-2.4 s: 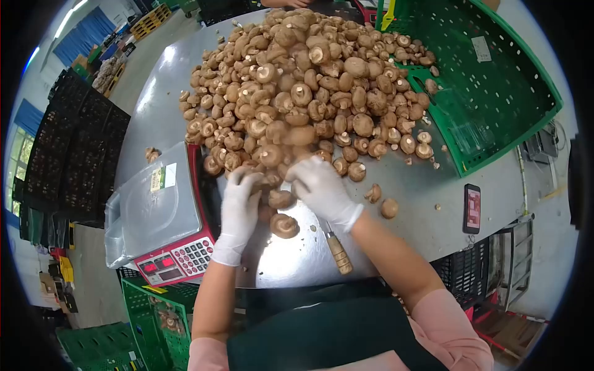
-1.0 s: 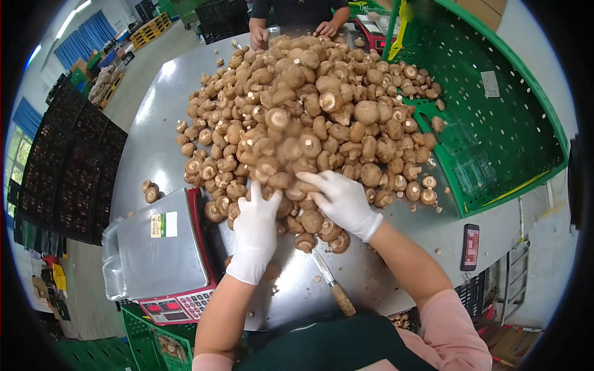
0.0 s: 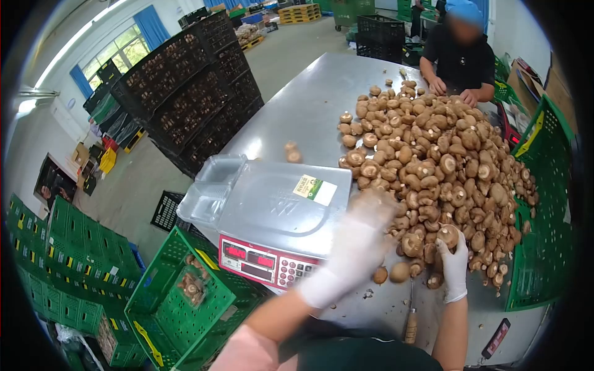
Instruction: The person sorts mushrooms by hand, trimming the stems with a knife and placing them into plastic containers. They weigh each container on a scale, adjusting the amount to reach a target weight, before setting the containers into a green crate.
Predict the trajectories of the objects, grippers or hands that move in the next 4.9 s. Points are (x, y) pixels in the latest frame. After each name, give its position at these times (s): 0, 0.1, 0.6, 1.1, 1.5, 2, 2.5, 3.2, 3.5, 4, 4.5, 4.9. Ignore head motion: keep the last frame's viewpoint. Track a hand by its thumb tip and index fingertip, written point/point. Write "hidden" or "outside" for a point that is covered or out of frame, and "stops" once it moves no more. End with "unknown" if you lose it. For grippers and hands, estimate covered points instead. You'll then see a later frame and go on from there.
clear plastic clamshell container: (208, 193) (208, 193) (212, 182) (222, 165) (294, 199) stops
handful of brown mushrooms: (447, 237) (448, 237) (441, 236) (445, 249) (412, 278) (457, 303) (426, 279) (293, 210) (294, 211) stops
few brown mushrooms: hidden hidden hidden hidden hidden (396, 284) (386, 278) (273, 208) (267, 223) stops
handful of brown mushrooms: hidden hidden hidden hidden hidden hidden hidden hidden hidden hidden (484, 259) (472, 221)
left hand: (391, 237)/(392, 202) (266, 186)/(264, 176) (217, 206)/(215, 204) (209, 186)/(212, 184) (389, 283)/(402, 258) (402, 310)/(416, 294) (387, 294)/(394, 260) (284, 220)/(276, 198) (353, 218)/(356, 185) (414, 213)/(427, 192) (441, 202)/(452, 200) (459, 215)/(468, 197)
right hand: (437, 241)/(446, 229) (438, 240)/(446, 228) (435, 239)/(440, 224) (430, 257)/(443, 234) (408, 294)/(422, 265) (450, 307)/(466, 290) (461, 263)/(423, 260) (324, 204)/(321, 193) (424, 208)/(429, 188) (464, 234)/(474, 223) (491, 247)/(493, 235) (469, 225)/(473, 211)

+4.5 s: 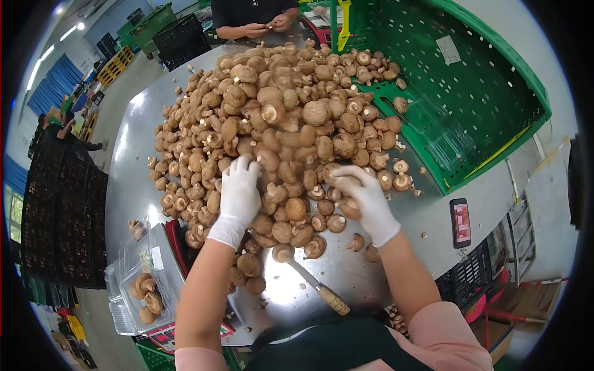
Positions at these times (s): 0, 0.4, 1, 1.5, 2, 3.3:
handful of brown mushrooms: hidden (263, 167) (233, 254) (141, 318) (145, 297) (144, 298)
handful of brown mushrooms: (345, 197) (296, 171) (297, 242) (191, 294) (159, 287) hidden
left hand: (250, 181)/(258, 171) (272, 180)/(268, 155) (205, 256)/(224, 222) (126, 331)/(123, 305) (134, 306)/(121, 289) (276, 298)/(279, 286)
right hand: (341, 180)/(337, 163) (292, 180)/(292, 159) (296, 204)/(270, 214) (165, 279)/(169, 277) (125, 273)/(134, 266) (436, 302)/(435, 297)

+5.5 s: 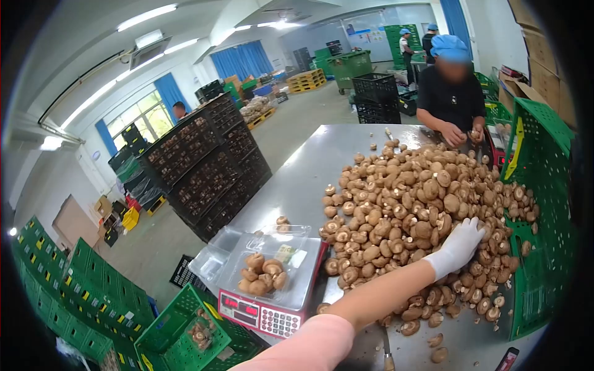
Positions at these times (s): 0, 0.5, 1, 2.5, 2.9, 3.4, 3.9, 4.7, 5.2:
clear plastic clamshell container: (267, 264) (267, 264) (267, 264) (267, 264) (263, 277) (263, 275) (271, 280) (232, 306) (189, 352)
handful of brown mushrooms: (262, 275) (262, 275) (262, 275) (262, 275) (258, 276) (259, 276) (266, 282) (231, 309) (188, 352)
large brown mushroom: hidden (274, 289) (212, 266) (270, 270) (270, 269) (271, 268) (279, 271) (237, 302) hidden
brown mushroom: hidden (391, 332) (335, 321) (300, 303) (304, 300) (302, 292) (305, 301) hidden hidden

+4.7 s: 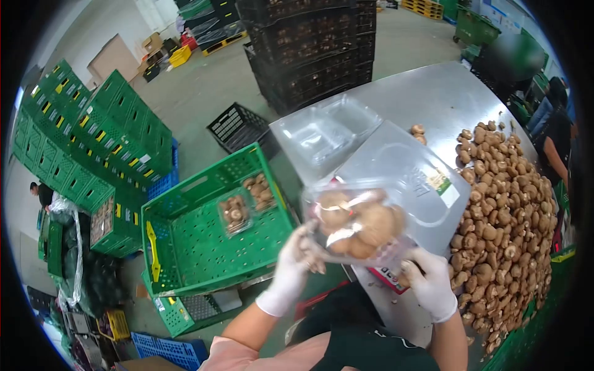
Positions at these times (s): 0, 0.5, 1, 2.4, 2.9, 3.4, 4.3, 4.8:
clear plastic clamshell container: (357, 223) (207, 227) hidden hidden hidden hidden hidden hidden
clear plastic clamshell container: (325, 134) (325, 134) (332, 128) (417, 176) stops
handful of brown mushrooms: (351, 224) (206, 226) hidden hidden hidden hidden hidden hidden
handful of brown mushrooms: hidden hidden hidden (474, 298) (474, 329) outside (458, 362) (457, 355)
few brown mushrooms: hidden hidden hidden hidden (487, 284) (467, 308) (467, 337) (472, 335)
left hand: (321, 255)/(312, 223) (209, 229)/(211, 227) (304, 160)/(316, 147) (469, 282)/(494, 271) (480, 291)/(497, 276) (479, 295)/(475, 301) (461, 342)/(471, 336) (469, 340)/(478, 335)
right hand: (402, 267)/(399, 264) (403, 256)/(400, 243) (441, 360)/(452, 343) (476, 305)/(491, 302) (481, 342)/(494, 328) outside/(474, 361) (478, 337)/(489, 329) (466, 362)/(470, 351)

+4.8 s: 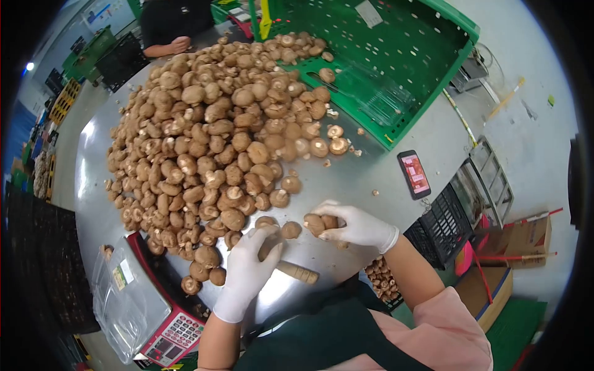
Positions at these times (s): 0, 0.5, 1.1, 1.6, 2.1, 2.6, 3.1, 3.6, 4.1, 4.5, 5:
handful of brown mushrooms: (322, 225) (204, 269) (122, 298) (126, 312) stops
few brown mushrooms: (269, 245) (166, 328) (118, 309) (115, 318) stops
brown mushroom: hidden hidden hidden (292, 186) (406, 259) hidden hidden hidden hidden hidden hidden
handful of brown mushrooms: hidden hidden hidden hidden (286, 237) (261, 177) (189, 259) (202, 260) (201, 309) (181, 345) (105, 334)
handful of brown mushrooms: hidden hidden hidden hidden hidden hidden hidden (241, 195) (227, 210) (234, 227) (127, 269)
left hand: (277, 248)/(274, 229) (157, 330)/(152, 320) (118, 315)/(104, 303) (207, 269)/(205, 249) (293, 240)/(292, 217) (257, 194)/(274, 168) (177, 260)/(170, 238) (194, 253)/(184, 241) (187, 315)/(178, 301) (162, 355)/(156, 342) (96, 339)/(85, 334)
right hand: (318, 241)/(312, 219) (164, 288)/(160, 280) (134, 311)/(113, 300) (292, 192)/(286, 181) (406, 248)/(398, 253) (374, 212)/(371, 203) (257, 167)/(253, 135) (239, 206)/(223, 186) (225, 216)/(220, 204) (216, 242)/(219, 222) (117, 301)/(103, 278)

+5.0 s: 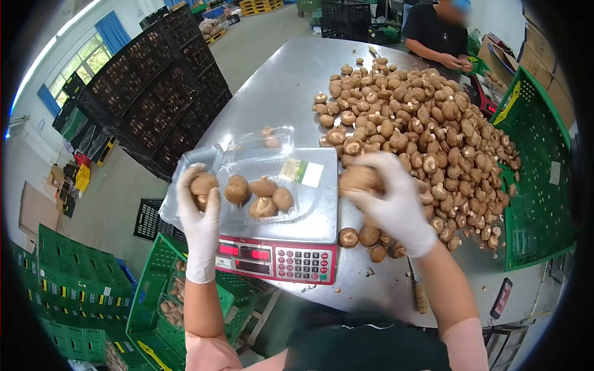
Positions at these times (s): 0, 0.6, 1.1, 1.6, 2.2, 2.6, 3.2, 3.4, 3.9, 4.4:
handful of brown mushrooms: (203, 187) (252, 191) (245, 187) (249, 177) stops
handful of brown mushrooms: (360, 182) (276, 176) (276, 182) stops
brown mushroom: (348, 237) (348, 237) (348, 237) (348, 237) (348, 237) (356, 228) (402, 259) (414, 271) (441, 303) hidden
left hand: (216, 187)/(200, 168) (250, 201)/(243, 166) (240, 179)/(234, 154) (184, 125)/(196, 123) (233, 155)/(235, 138) (235, 141)/(228, 129) (393, 269)/(404, 249) (408, 274)/(413, 260) (413, 293)/(424, 282) (367, 247)/(377, 228)
right hand: (347, 197)/(358, 168) (275, 169)/(269, 152) (283, 172)/(281, 156) (389, 227)/(385, 216) (380, 261)/(382, 252) (356, 237)/(357, 218) (420, 245)/(401, 252) (433, 260)/(412, 270) (448, 295)/(441, 296) (441, 288)/(445, 274)

